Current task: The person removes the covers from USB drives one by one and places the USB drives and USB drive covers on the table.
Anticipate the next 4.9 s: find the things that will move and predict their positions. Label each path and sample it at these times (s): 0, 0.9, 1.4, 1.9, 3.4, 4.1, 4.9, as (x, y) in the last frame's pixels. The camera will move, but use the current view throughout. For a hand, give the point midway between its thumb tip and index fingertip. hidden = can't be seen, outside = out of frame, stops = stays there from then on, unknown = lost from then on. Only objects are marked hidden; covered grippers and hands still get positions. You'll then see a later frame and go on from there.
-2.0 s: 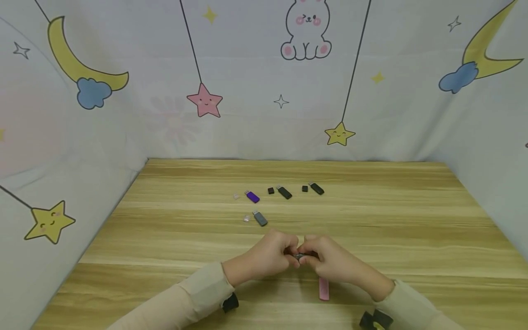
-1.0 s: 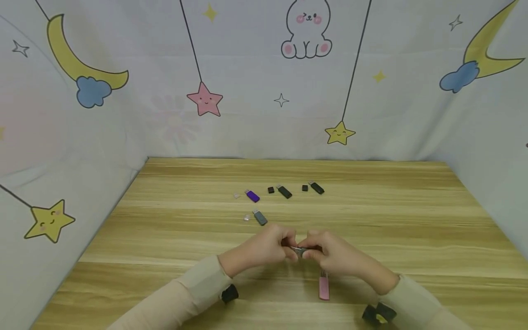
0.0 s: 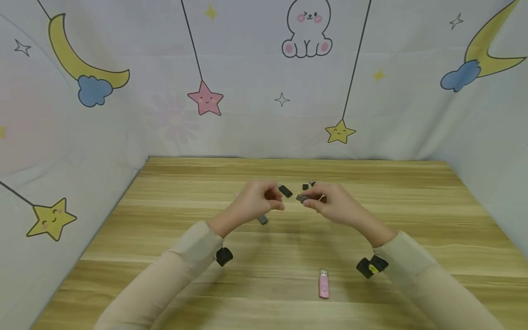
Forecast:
gray USB drive: (304, 198) (297, 189) (297, 193) (296, 201) (295, 209) stops
clear USB cover: (282, 202) (279, 189) (278, 195) hidden hidden hidden hidden
left hand: (278, 204) (279, 193) (279, 198) (279, 201) (277, 207) (278, 208) (284, 202)
right hand: (297, 200) (290, 189) (287, 194) (288, 199) (288, 206) (288, 206) (298, 198)

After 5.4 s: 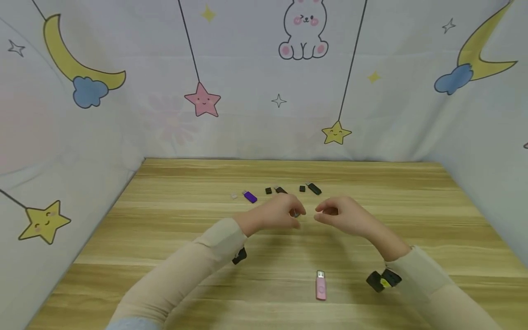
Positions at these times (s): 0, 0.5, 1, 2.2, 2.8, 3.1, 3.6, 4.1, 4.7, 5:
pink USB drive: (321, 287) (321, 287) (321, 287) (322, 285) (324, 280) (324, 276) (318, 262) (310, 257) (305, 265) (305, 265)
clear USB cover: (321, 274) (321, 274) (321, 274) (318, 274) (318, 272) (317, 270) (309, 258) (301, 254) (296, 264) (296, 264)
left hand: (298, 219) (308, 242) (314, 262) (314, 276) (313, 276) (313, 273) (306, 262) (297, 257) (291, 265) (290, 265)
right hand: (310, 212) (321, 236) (319, 265) (315, 284) (317, 282) (317, 277) (311, 262) (300, 257) (294, 266) (292, 265)

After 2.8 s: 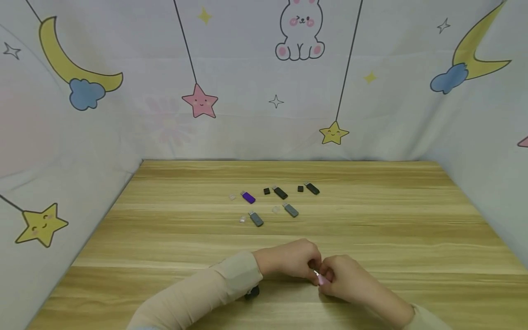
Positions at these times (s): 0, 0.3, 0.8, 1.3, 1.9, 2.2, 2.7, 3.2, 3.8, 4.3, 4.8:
pink USB drive: (323, 280) (323, 276) (317, 262) (309, 257) (303, 265) (304, 265) (306, 257) (313, 235) (321, 208) (325, 194) (325, 190)
clear USB cover: (316, 272) (315, 270) (307, 258) (299, 254) (294, 264) (295, 263) (295, 255) (301, 234) (303, 208) (306, 194) (306, 193)
left hand: (312, 276) (311, 273) (304, 261) (295, 257) (289, 265) (289, 265) (291, 257) (296, 235) (298, 207) (302, 195) (303, 193)
right hand: (315, 281) (316, 277) (309, 262) (298, 257) (292, 266) (290, 265) (294, 258) (300, 235) (311, 209) (315, 192) (314, 189)

